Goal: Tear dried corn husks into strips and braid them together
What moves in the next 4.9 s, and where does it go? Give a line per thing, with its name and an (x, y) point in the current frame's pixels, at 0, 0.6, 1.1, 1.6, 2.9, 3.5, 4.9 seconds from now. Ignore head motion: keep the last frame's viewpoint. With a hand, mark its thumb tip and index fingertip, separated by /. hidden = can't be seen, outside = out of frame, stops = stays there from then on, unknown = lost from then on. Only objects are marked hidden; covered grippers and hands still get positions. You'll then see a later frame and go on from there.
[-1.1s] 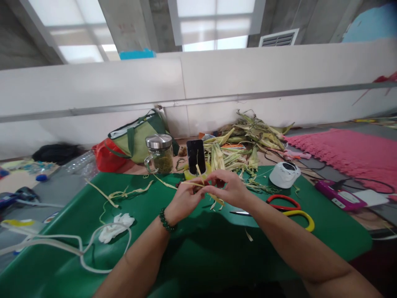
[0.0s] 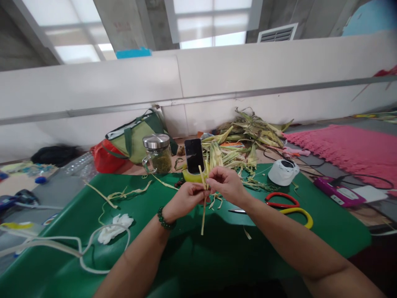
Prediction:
pale yellow corn husk braid with loose strips: (205, 187) (200, 181) (201, 182) (202, 186) (207, 182) (211, 189) (203, 180)
left hand: (214, 193)/(214, 199) (203, 176)/(208, 180) (198, 172)/(204, 177) (207, 188)/(207, 189) (210, 187)/(206, 184) (207, 193)/(204, 203) (206, 180)/(209, 186)
right hand: (205, 181)/(211, 182) (196, 191)/(202, 198) (201, 188)/(211, 197) (210, 191)/(222, 197) (207, 185)/(208, 181) (211, 192)/(213, 191) (204, 178)/(202, 179)

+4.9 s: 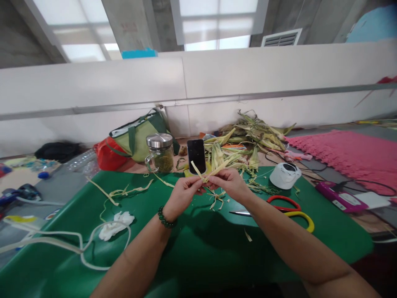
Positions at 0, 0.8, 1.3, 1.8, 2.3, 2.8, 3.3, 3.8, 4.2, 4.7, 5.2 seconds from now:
left hand: (209, 180)/(210, 186) (211, 183)/(211, 186) (207, 180)/(209, 185) (208, 181)/(209, 187) (210, 183)/(211, 190) (212, 188)/(211, 194) (210, 186)/(214, 191) (212, 188)/(210, 187) (211, 185)/(210, 185) (200, 173)/(209, 183) (207, 179)/(208, 180)
right hand: (206, 178)/(204, 179) (207, 179)/(209, 182) (206, 182)/(211, 183) (209, 183)/(208, 183) (210, 187)/(208, 189) (209, 188)/(208, 192) (208, 183)/(209, 187) (208, 180)/(207, 182) (210, 174)/(212, 179) (207, 180)/(206, 183) (209, 175)/(209, 181)

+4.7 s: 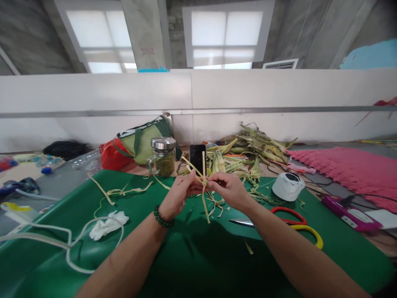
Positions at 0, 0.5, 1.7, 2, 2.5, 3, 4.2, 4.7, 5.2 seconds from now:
left hand: (201, 171)/(209, 184) (208, 179)/(208, 181) (207, 177)/(210, 181) (206, 175)/(211, 178) (206, 175)/(208, 177) (213, 183)/(211, 186) (216, 189)/(216, 193) (210, 182)/(209, 187) (214, 186)/(215, 186)
right hand: (208, 182)/(206, 185) (209, 176)/(209, 183) (205, 186)/(205, 179) (204, 185)/(209, 181) (205, 188)/(209, 184) (208, 179)/(209, 183) (211, 176)/(220, 188) (210, 193)/(213, 195) (210, 184)/(210, 188)

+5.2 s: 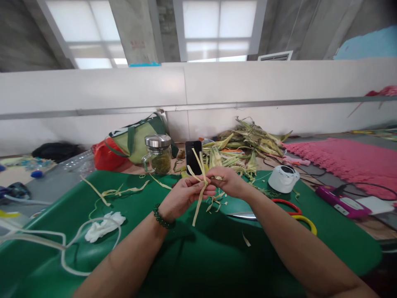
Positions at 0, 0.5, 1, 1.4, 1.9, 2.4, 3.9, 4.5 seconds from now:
left hand: (210, 182)/(211, 182) (204, 174)/(208, 173) (206, 175)/(209, 174) (205, 181)/(205, 180) (202, 177)/(204, 189) (205, 178)/(208, 185) (202, 173)/(206, 174) (203, 176)/(201, 177)
right hand: (206, 180)/(206, 185) (203, 181)/(210, 176) (203, 177)/(207, 175) (203, 181)/(204, 176) (202, 184)/(206, 178) (201, 183)/(204, 178) (203, 184)/(210, 177) (208, 187)/(215, 183)

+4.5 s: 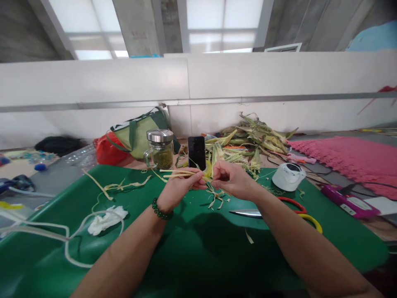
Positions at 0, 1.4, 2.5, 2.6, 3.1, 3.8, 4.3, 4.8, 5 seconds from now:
pale yellow corn husk braid with loose strips: (205, 175) (210, 179) (207, 177) (207, 177) (204, 178) (208, 183) (210, 170) (204, 172) (201, 174)
left hand: (206, 172)/(204, 173) (220, 186)/(220, 194) (212, 178)/(211, 177) (210, 176)/(209, 178) (210, 184)/(211, 187) (212, 193)/(214, 198) (195, 160)/(203, 161) (205, 170)/(203, 176) (210, 179)/(205, 189)
right hand: (211, 184)/(218, 179) (210, 174)/(213, 176) (207, 184)/(213, 177) (209, 184)/(214, 179) (207, 178)/(204, 178) (207, 179)/(209, 174) (214, 163)/(220, 166) (215, 165)/(218, 168) (230, 151)/(228, 155)

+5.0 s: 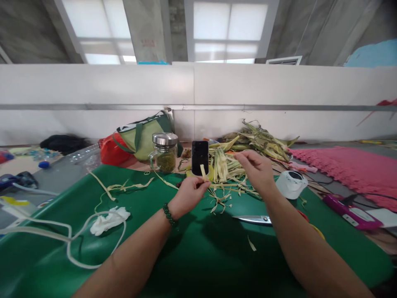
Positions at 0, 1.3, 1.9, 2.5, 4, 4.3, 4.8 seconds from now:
pale yellow corn husk braid with loose strips: (206, 178) (214, 186) (208, 180) (210, 181) (210, 182) (212, 183) (214, 187)
left hand: (214, 183)/(209, 193) (220, 190)/(216, 194) (216, 181)/(213, 182) (218, 183)/(214, 182) (214, 186)/(214, 185) (213, 192)/(214, 197) (223, 192)/(221, 197)
right hand: (235, 157)/(233, 160) (227, 170)/(229, 172) (209, 187)/(211, 190) (213, 179)/(216, 184) (217, 175)/(215, 173) (211, 182)/(215, 184) (215, 180)/(220, 187)

